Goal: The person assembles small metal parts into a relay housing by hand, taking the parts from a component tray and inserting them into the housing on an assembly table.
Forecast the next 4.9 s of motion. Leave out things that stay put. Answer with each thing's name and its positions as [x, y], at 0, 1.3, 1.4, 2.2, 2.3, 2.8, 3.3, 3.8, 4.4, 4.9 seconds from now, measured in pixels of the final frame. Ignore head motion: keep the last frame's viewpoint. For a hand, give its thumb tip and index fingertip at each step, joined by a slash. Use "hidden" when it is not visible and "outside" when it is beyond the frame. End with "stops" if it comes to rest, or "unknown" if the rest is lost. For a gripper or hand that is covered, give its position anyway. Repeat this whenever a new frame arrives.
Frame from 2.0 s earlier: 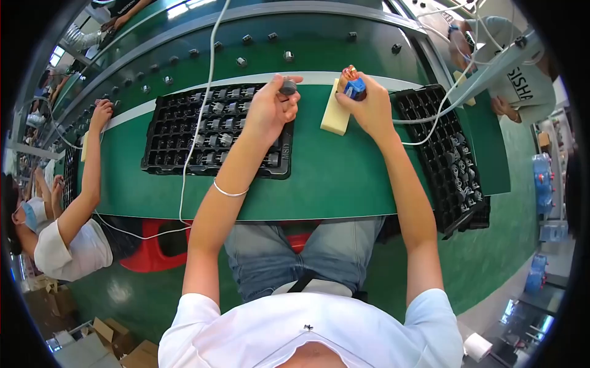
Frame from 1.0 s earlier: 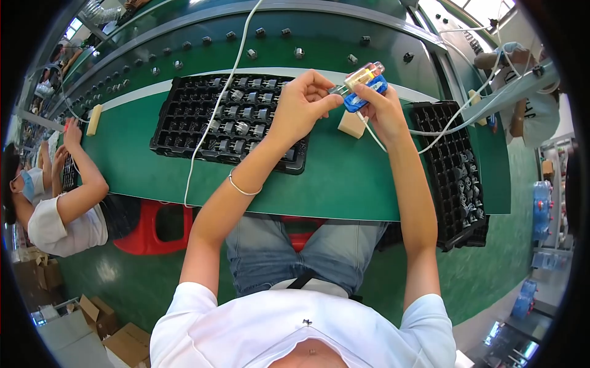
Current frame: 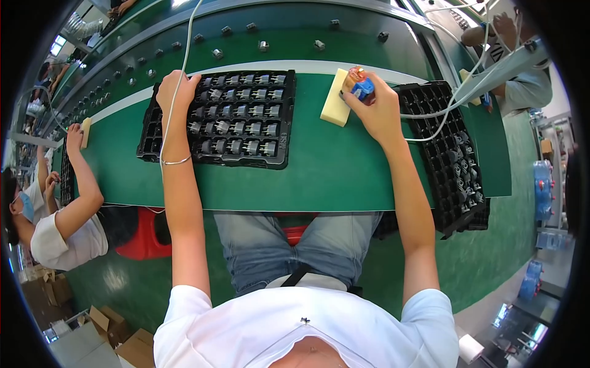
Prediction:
blue and clear relay housing with cable: [360, 86] [355, 36] [355, 36] [334, 78] [341, 82] [365, 86] [358, 87] [358, 86] [354, 34] [340, 58]
small gray pinned metal part: hidden [285, 73] [287, 72] [302, 84] [311, 89] hidden hidden hidden hidden hidden
small gray pinned metal part: hidden hidden hidden hidden hidden hidden [211, 66] [297, 79] [296, 74] [302, 74]
left hand: [199, 77]/[185, 86] [287, 64]/[305, 67] [292, 69]/[307, 66] [313, 92]/[309, 84] [311, 95]/[305, 83] [207, 90]/[189, 98] [219, 65]/[205, 67] [292, 72]/[300, 77] [286, 66]/[291, 73] [295, 70]/[295, 72]
right hand: [345, 95]/[361, 77] [342, 42]/[355, 38] [344, 43]/[355, 36] [327, 79]/[323, 70] [334, 82]/[328, 73] [349, 89]/[364, 76] [344, 93]/[359, 79] [343, 92]/[358, 77] [343, 41]/[354, 34] [327, 56]/[325, 57]

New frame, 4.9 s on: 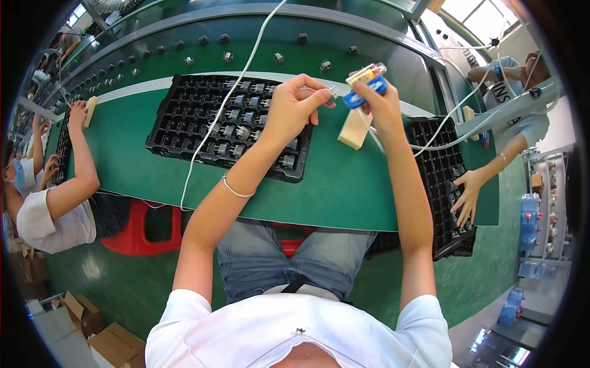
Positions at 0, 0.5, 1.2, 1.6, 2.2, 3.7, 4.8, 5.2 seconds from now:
blue and clear relay housing with cable: [366, 86] [361, 108] [386, 114] [376, 111] [373, 111] [359, 108] [384, 113] [376, 114]
small gray pinned metal part: [331, 95] [342, 108] hidden hidden hidden [341, 67] stops
left hand: [327, 91]/[325, 93] [341, 112]/[335, 111] [243, 79]/[225, 86] [243, 67]/[232, 70] [330, 107]/[330, 104] [334, 115]/[329, 108] [237, 98]/[212, 102] [245, 83]/[233, 80]
right hand: [356, 83]/[352, 82] [359, 105]/[346, 101] [373, 115]/[386, 101] [362, 116]/[374, 104] [360, 117]/[373, 106] [352, 106]/[345, 99] [371, 113]/[384, 102] [359, 121]/[373, 109]

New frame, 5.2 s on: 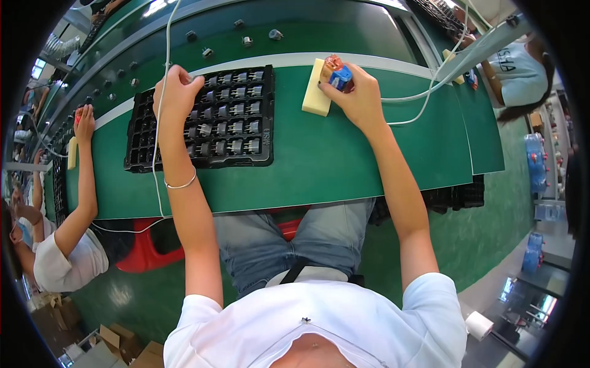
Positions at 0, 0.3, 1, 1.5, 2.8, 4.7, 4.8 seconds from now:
blue and clear relay housing with cable: [339, 75] [339, 74] [338, 73] [328, 20] [353, 68] [338, 73] [338, 74]
small gray pinned metal part: hidden [261, 69] [287, 80] [263, 69] hidden hidden hidden
left hand: [199, 80]/[187, 82] [262, 72]/[257, 64] [289, 80]/[286, 77] [269, 73]/[269, 66] [201, 74]/[181, 87] [285, 81]/[281, 77] [285, 81]/[281, 77]
right hand: [323, 85]/[336, 69] [324, 85]/[337, 69] [324, 84]/[336, 66] [318, 29]/[328, 24] [340, 70]/[351, 58] [325, 84]/[335, 70] [325, 85]/[335, 70]

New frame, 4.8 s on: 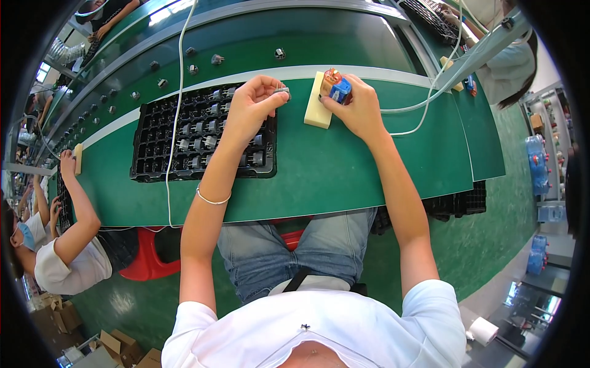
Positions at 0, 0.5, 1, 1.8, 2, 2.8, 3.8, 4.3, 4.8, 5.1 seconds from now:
blue and clear relay housing with cable: [337, 86] [338, 85] [335, 75] [317, 61] [313, 77] [340, 86] [334, 58] [332, 29] [318, 73] [316, 78]
small gray pinned metal part: [282, 92] [284, 92] [279, 91] [269, 83] [279, 89] hidden hidden hidden hidden [290, 46]
small gray pinned metal part: hidden hidden hidden hidden hidden hidden [263, 86] [268, 81] [285, 86] [286, 88]
left hand: [286, 95]/[282, 91] [288, 96]/[284, 91] [283, 92]/[283, 89] [282, 89]/[274, 82] [290, 97]/[280, 89] [219, 107]/[201, 109] [261, 82]/[267, 83] [267, 82]/[273, 76] [286, 93]/[284, 86] [288, 95]/[284, 91]
right hand: [325, 98]/[335, 83] [326, 96]/[336, 83] [322, 87]/[331, 72] [301, 65]/[299, 59] [300, 81]/[298, 72] [325, 95]/[339, 76] [318, 70]/[329, 59] [322, 38]/[331, 33] [304, 75]/[302, 68] [304, 78]/[299, 72]

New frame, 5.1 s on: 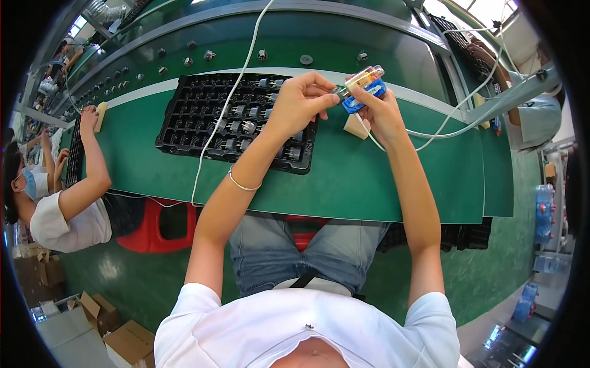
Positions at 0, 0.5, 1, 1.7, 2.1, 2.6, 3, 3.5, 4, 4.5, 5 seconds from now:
blue and clear relay housing with cable: [364, 89] [387, 94] [379, 102] [379, 100] [387, 50] [377, 67] [363, 93] [390, 100] [381, 102] [381, 99] [387, 57]
small gray pinned metal part: [340, 93] [366, 97] hidden hidden hidden hidden [366, 52] stops
small gray pinned metal part: hidden hidden hidden [295, 63] [327, 86] [329, 82] [341, 98] hidden hidden hidden hidden
small gray pinned metal part: hidden hidden hidden hidden hidden hidden hidden hidden [275, 85] [330, 95] [325, 95]
left hand: [336, 99]/[333, 94] [307, 79]/[290, 70] [267, 74]/[246, 81] [297, 64]/[292, 60] [326, 84]/[331, 76] [332, 90]/[322, 81] [347, 105]/[330, 95] [277, 94]/[249, 97] [281, 88]/[266, 86] [331, 99]/[326, 89] [322, 95]/[321, 93]
right hand: [354, 87]/[348, 80] [375, 94]/[371, 89] [365, 109]/[378, 98] [366, 107]/[379, 93] [374, 55]/[384, 53] [364, 68]/[364, 68] [355, 94]/[347, 87] [378, 100]/[389, 91] [366, 110]/[381, 95] [367, 108]/[380, 93] [374, 63]/[387, 60]

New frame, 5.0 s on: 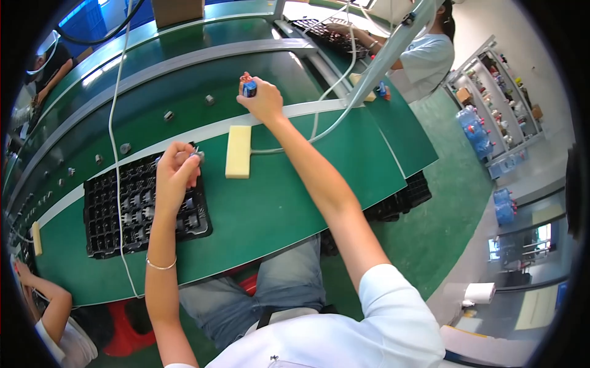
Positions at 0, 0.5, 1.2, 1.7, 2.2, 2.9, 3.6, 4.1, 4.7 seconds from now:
blue and clear relay housing with cable: [249, 86] [244, 83] [232, 141] [233, 143] [261, 133] [251, 137] [250, 109] [247, 80] [233, 134]
small gray pinned metal part: [197, 155] [196, 153] [211, 157] [215, 157] hidden hidden hidden hidden [221, 102]
small gray pinned metal part: hidden hidden hidden hidden hidden [186, 144] [192, 145] [195, 141] [215, 152]
left hand: [195, 157]/[194, 155] [195, 157]/[192, 147] [212, 162]/[208, 154] [219, 166]/[211, 155] [169, 151]/[149, 160] [188, 144]/[182, 141] [189, 141]/[195, 143] [198, 143]/[195, 140] [220, 158]/[211, 151]
right hand: [239, 98]/[250, 89] [236, 93]/[246, 86] [226, 136]/[221, 137] [229, 140]/[221, 142] [249, 139]/[257, 122] [241, 148]/[250, 130] [239, 121]/[247, 111] [238, 90]/[246, 86] [225, 137]/[218, 135]

